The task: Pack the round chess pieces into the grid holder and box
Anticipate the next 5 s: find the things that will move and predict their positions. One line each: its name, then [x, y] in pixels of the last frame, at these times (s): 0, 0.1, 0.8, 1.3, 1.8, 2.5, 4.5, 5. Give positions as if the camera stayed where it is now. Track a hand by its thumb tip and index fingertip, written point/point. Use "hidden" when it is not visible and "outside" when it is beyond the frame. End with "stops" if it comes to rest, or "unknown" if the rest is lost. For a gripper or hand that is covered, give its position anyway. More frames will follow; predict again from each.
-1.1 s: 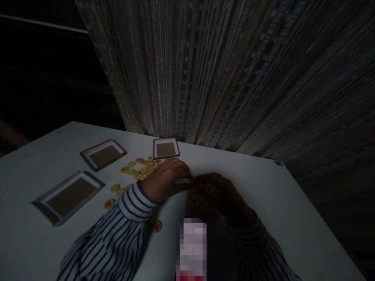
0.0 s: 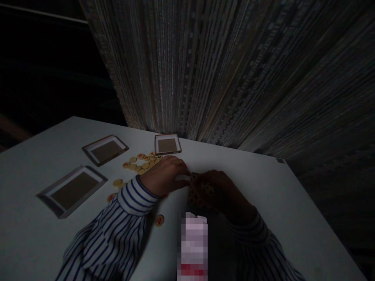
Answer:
left hand: [188, 184]/[190, 177] [187, 184]/[189, 177] [186, 183]/[189, 176] [183, 183]/[187, 176] [182, 182]/[185, 174] stops
right hand: [198, 187]/[196, 182] [197, 189]/[196, 183] [197, 189]/[195, 185] [195, 192]/[193, 187] [193, 192]/[193, 191] [192, 195]/[193, 197] unknown

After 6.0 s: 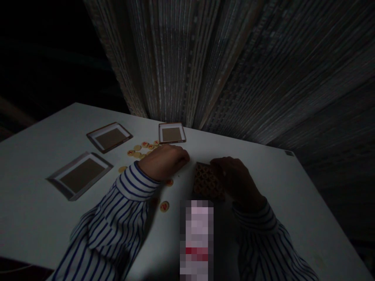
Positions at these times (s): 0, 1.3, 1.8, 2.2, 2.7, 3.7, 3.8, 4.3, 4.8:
round wooden chess piece with red character: hidden hidden hidden [105, 196] hidden hidden hidden hidden [118, 184]
left hand: [185, 161]/[189, 163] [179, 167]/[180, 165] [143, 181]/[145, 174] [122, 186]/[126, 178] [110, 191]/[113, 184] [116, 191]/[118, 182] [117, 191]/[118, 182] [120, 189]/[120, 181] [119, 187]/[121, 180]
right hand: [213, 166]/[209, 166] [226, 164]/[221, 164] [225, 168]/[215, 160] [209, 173]/[202, 166] [197, 179]/[190, 175] [163, 189]/[159, 186] [161, 190]/[158, 187] [158, 193]/[154, 189] [158, 194]/[154, 189]

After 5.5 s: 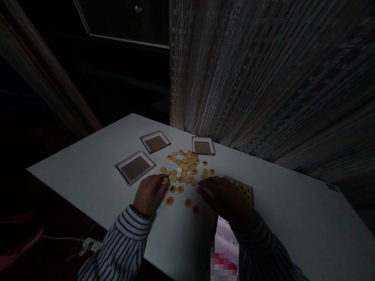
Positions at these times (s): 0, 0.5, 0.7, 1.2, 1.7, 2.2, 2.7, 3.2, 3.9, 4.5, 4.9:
round wooden chess piece with red character: [165, 180] [168, 181] [171, 180] [184, 177] [200, 174] [214, 171] [227, 168] [242, 165] [246, 166] stops
left hand: [167, 183]/[165, 176] [169, 185]/[167, 175] [172, 184]/[170, 174] [185, 182]/[184, 171] [200, 178]/[199, 168] [215, 176]/[215, 165] [227, 172]/[228, 161] [240, 169]/[242, 159] [243, 173]/[246, 162] [240, 165]/[241, 163] [243, 167]/[246, 168]
right hand: [202, 192]/[198, 187] [207, 190]/[203, 185] [210, 189]/[205, 183] [222, 185]/[217, 179] [234, 180]/[228, 175] [239, 180]/[234, 174] [245, 175]/[240, 170] [252, 170]/[248, 168] [249, 167]/[245, 166] [251, 166]/[246, 167] [247, 168]/[242, 166]

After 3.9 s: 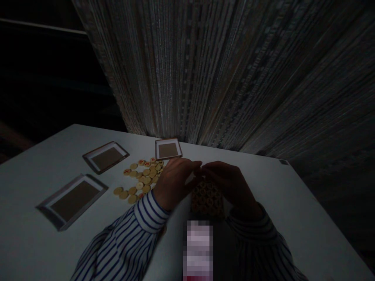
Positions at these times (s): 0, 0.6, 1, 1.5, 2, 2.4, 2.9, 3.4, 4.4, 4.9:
round wooden chess piece with red character: [199, 172] [201, 170] [200, 172] [198, 168] [198, 170] [199, 171] [197, 175] [195, 183] [193, 187] hidden
left hand: [200, 177]/[201, 165] [196, 169]/[199, 166] [199, 171]/[203, 171] [197, 167]/[199, 165] [198, 168]/[199, 168] [198, 171]/[197, 169] [191, 178]/[189, 174] [187, 187]/[190, 182] [184, 192]/[188, 185] [184, 193]/[188, 185]
right hand: [202, 172]/[200, 170] [205, 170]/[201, 172] [203, 172]/[198, 170] [200, 175]/[197, 165] [199, 176]/[197, 167] [198, 176]/[196, 167] [200, 178]/[195, 174] [202, 189]/[197, 184] [198, 195]/[197, 197] [196, 196]/[196, 199]

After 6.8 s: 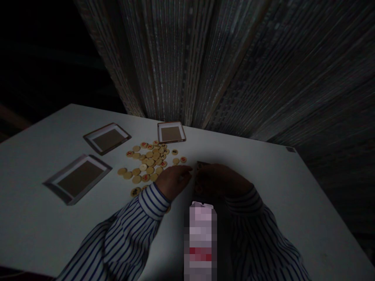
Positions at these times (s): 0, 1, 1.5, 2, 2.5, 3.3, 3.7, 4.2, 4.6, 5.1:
left hand: [188, 175]/[192, 170] [174, 171]/[176, 166] [152, 194]/[155, 186] [155, 207]/[157, 198] [154, 206]/[159, 198] [156, 207]/[160, 203] [160, 209]/[163, 206] [152, 204]/[154, 197] [147, 202]/[147, 192] [145, 201]/[146, 192]
right hand: [201, 180]/[199, 183] [224, 172]/[216, 169] [223, 193]/[216, 184] [226, 196]/[222, 190] [227, 198]/[221, 193] [220, 198]/[219, 197] [219, 199]/[216, 197] [218, 201]/[212, 197] [218, 201]/[213, 199] [224, 196]/[221, 193]

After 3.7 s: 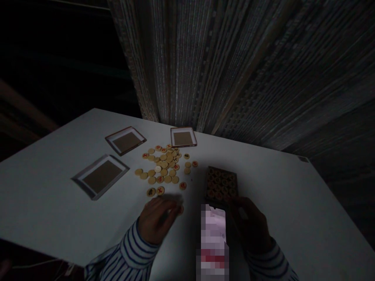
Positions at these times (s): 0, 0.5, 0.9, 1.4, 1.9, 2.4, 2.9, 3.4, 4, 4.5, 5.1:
left hand: [176, 209]/[178, 207] [168, 204]/[170, 197] [164, 202]/[164, 192] [162, 200]/[162, 192] [148, 194]/[149, 188] [141, 173]/[141, 168] [153, 175]/[153, 172] [160, 181]/[159, 175] stops
right hand: [232, 203]/[229, 201] [230, 205]/[225, 202] [230, 205]/[226, 203] [237, 201]/[233, 198] [235, 203]/[232, 197] [221, 198]/[218, 193] [195, 185]/[192, 180] [182, 187]/[177, 180] [183, 186]/[178, 179] [184, 185]/[179, 177] [193, 181]/[188, 173]

